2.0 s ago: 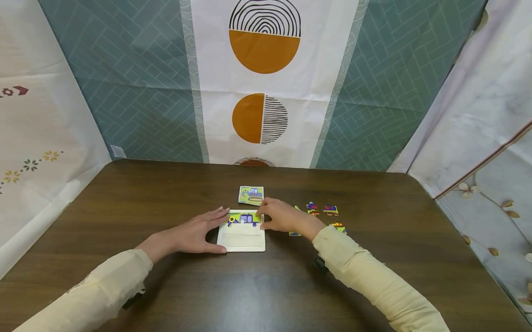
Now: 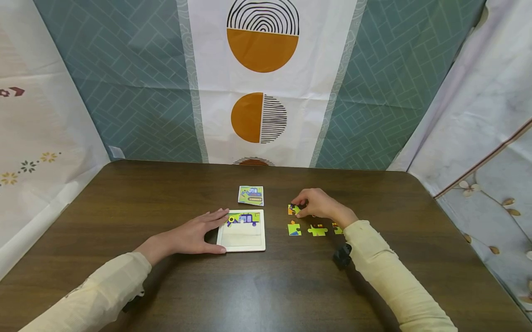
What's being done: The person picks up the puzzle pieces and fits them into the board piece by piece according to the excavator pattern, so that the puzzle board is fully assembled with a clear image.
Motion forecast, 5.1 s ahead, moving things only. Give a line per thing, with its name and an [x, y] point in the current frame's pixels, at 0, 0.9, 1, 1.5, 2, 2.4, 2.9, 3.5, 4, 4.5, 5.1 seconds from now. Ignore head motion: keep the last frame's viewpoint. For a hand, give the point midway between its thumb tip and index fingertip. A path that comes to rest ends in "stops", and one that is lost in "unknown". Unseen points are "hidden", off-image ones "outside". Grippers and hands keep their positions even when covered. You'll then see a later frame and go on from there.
green and orange puzzle piece: [293, 209] [292, 206] [291, 206] [285, 207] [278, 210] [271, 213] [262, 216] [252, 217] [241, 223] [232, 227] [228, 228]
right hand: [292, 211] [290, 208] [289, 207] [283, 209] [275, 212] [268, 215] [260, 218] [249, 219] [239, 224] [231, 228] [226, 230]

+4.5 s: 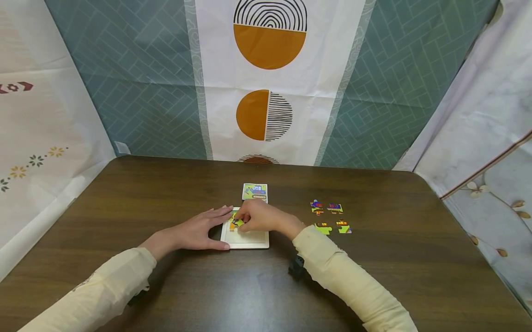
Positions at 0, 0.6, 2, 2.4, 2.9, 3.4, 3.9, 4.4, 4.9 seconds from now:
left hand: [230, 230] [229, 230] [224, 243] stops
right hand: [235, 225] [230, 227] [231, 228] [237, 227] [237, 226] [237, 227] [241, 225] [258, 216] [280, 205]

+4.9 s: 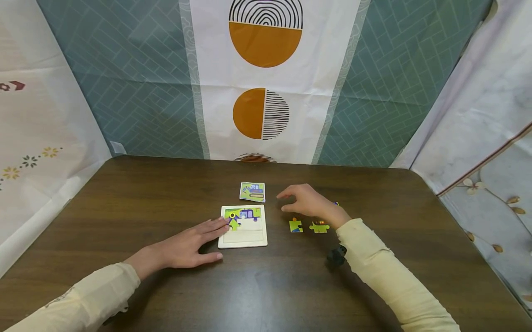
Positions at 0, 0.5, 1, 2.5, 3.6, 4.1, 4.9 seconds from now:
purple, red and green puzzle piece: [314, 205] [314, 205] [314, 205] [307, 204] [286, 209] [274, 212] [257, 218]
right hand: [278, 204] [302, 194] [313, 201] [308, 204] [284, 210] [272, 213] [253, 221]

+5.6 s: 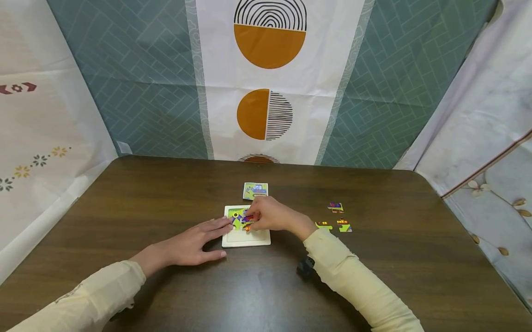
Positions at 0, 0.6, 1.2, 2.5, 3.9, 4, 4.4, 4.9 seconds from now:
right hand: [244, 224] [242, 225] [243, 225] [246, 223] [248, 226] [246, 226] [246, 220] [261, 210]

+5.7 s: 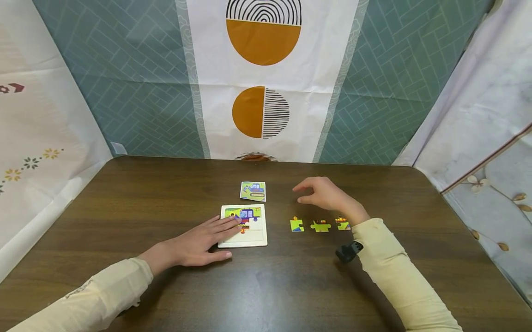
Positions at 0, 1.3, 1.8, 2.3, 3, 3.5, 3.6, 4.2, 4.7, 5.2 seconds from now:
purple and yellow striped puzzle piece: hidden [334, 205] [334, 204] [335, 204] [332, 204] [322, 204] [320, 205] [305, 207] [293, 210] [276, 213]
right hand: [294, 196] [336, 204] [335, 206] [335, 207] [334, 206] [324, 207] [321, 208] [307, 210] [294, 213] [276, 216]

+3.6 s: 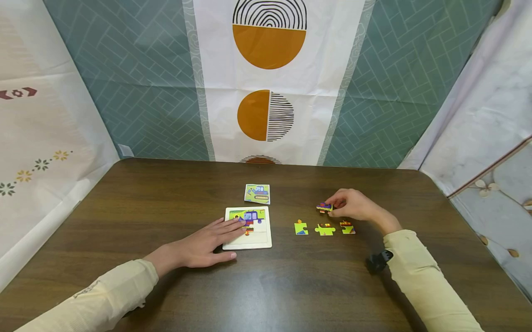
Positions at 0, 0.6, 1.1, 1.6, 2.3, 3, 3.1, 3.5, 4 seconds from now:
purple and yellow striped puzzle piece: [324, 207] [310, 210] [297, 212] [280, 216] [263, 221] [257, 224] stops
right hand: [326, 210] [311, 213] [298, 216] [281, 219] [263, 224] [257, 226] stops

